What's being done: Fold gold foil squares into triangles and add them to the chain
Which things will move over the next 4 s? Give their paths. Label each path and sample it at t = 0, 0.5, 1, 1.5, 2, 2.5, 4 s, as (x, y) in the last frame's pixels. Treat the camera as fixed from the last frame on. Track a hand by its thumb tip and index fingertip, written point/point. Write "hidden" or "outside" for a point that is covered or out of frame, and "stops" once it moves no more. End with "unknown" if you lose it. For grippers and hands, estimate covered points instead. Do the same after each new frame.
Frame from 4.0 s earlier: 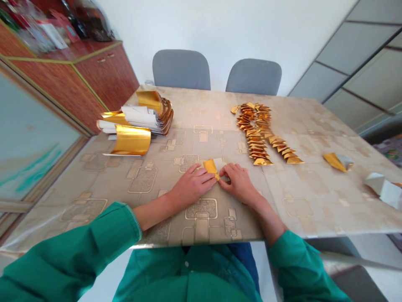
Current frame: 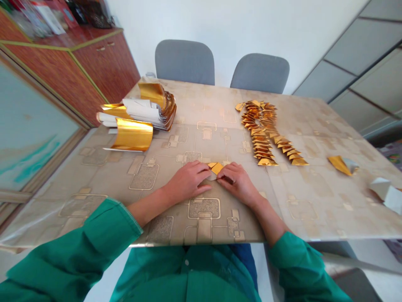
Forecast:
left hand: (211, 186)/(210, 177) (211, 178)/(209, 179) (213, 178)/(207, 178) (214, 179)/(211, 176) (209, 184)/(215, 181) (216, 177)/(214, 178) (208, 192)/(214, 187)
right hand: (218, 179)/(219, 182) (221, 179)/(223, 182) (221, 177)/(224, 180) (224, 178)/(224, 176) (225, 177)/(224, 176) (226, 174)/(224, 175) (218, 178)/(221, 179)

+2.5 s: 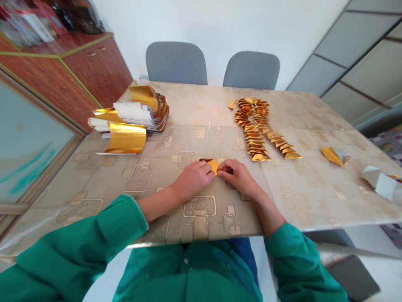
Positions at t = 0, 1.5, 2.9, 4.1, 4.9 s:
small folded gold foil piece: (212, 165) (208, 169) (210, 169) (209, 169) (206, 171)
left hand: (211, 175)/(210, 176) (204, 190)/(210, 185) (205, 193)/(211, 183) (206, 192)/(213, 180) (206, 182)/(206, 180)
right hand: (220, 172)/(219, 172) (213, 176)/(216, 177) (213, 174)/(219, 170) (215, 173)/(217, 171) (217, 172)/(209, 170)

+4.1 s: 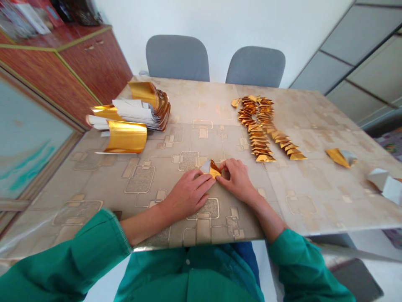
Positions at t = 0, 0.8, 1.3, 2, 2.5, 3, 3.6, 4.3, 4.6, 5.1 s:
small folded gold foil piece: (212, 169) (209, 172) (207, 175) (203, 173) (205, 175) (204, 173) stops
left hand: (208, 194)/(216, 181) (208, 183)/(208, 181) (199, 180)/(204, 181) (198, 178)/(198, 178) (197, 179)/(198, 179) (198, 179)/(198, 178) (198, 179)/(197, 179) (198, 178)/(196, 178) (198, 177)/(197, 176) (195, 175)/(195, 175)
right hand: (218, 174)/(220, 171) (220, 173)/(211, 170) (211, 178)/(209, 177) (211, 176)/(212, 178) (212, 176)/(210, 168) (211, 176)/(210, 175) (212, 176)/(210, 174) (211, 175)/(209, 178) (208, 179)/(208, 178) (209, 173)/(208, 173)

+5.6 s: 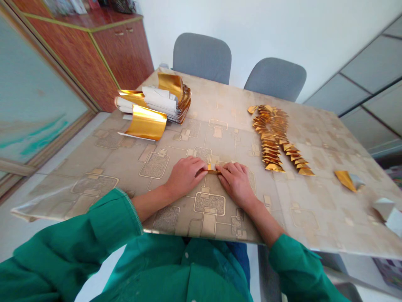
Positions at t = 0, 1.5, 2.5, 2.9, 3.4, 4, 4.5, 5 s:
left hand: (207, 172)/(205, 172) (206, 177)/(207, 175) (208, 172)/(209, 171) (207, 167)/(207, 168) (207, 166)/(206, 165) (215, 192)/(220, 173) (213, 196)/(220, 173) (212, 194)/(219, 172)
right hand: (219, 175)/(215, 169) (222, 178)/(220, 177) (219, 175)/(218, 176) (220, 170)/(219, 168) (222, 171)/(222, 172) (222, 170)/(221, 171) (226, 173)/(225, 174) (223, 171)/(225, 176)

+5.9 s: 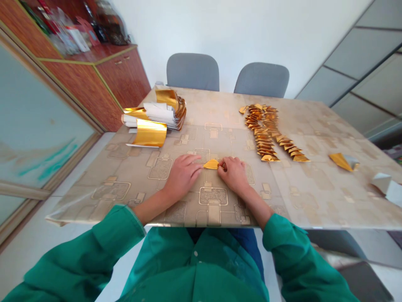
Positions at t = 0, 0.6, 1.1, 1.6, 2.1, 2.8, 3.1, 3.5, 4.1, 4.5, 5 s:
small folded gold foil piece: (212, 164) (212, 164) (212, 165) (212, 165) (212, 165) (220, 160) (217, 157) (216, 159) stops
left hand: (202, 168)/(204, 169) (202, 165)/(201, 165) (203, 168)/(208, 165) (203, 171)/(204, 170) (207, 168)/(203, 167) (210, 159)/(211, 160) (209, 156)/(215, 155) (211, 156)/(213, 157) (213, 156)/(215, 157) (213, 158)/(216, 159) (213, 159)/(216, 159)
right hand: (221, 166)/(220, 169) (220, 165)/(220, 167) (217, 167)/(214, 163) (220, 166)/(215, 161) (221, 162)/(219, 155) (221, 156)/(221, 163) (221, 153)/(215, 159) (219, 156)/(214, 161) stops

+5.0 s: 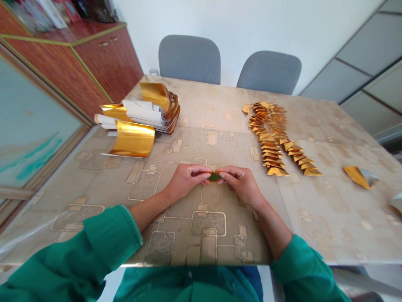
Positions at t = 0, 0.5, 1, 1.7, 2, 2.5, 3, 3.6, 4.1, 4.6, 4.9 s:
left hand: (211, 175)/(213, 173) (211, 175)/(214, 174) (213, 178)/(214, 179) (212, 176)/(215, 176) (212, 177)/(214, 177) (210, 175)/(213, 174) (209, 173)/(213, 172) (212, 183)/(211, 184) (209, 194)/(215, 188) (202, 193)/(209, 189) (206, 187)/(206, 179)
right hand: (219, 174)/(214, 174) (218, 174)/(214, 175) (215, 175)/(213, 179) (217, 175)/(216, 178) (216, 177)/(214, 179) (223, 174)/(224, 177) (223, 173)/(222, 176) (227, 180)/(227, 185) (222, 181)/(220, 179) (218, 181)/(220, 181) (226, 178)/(221, 175)

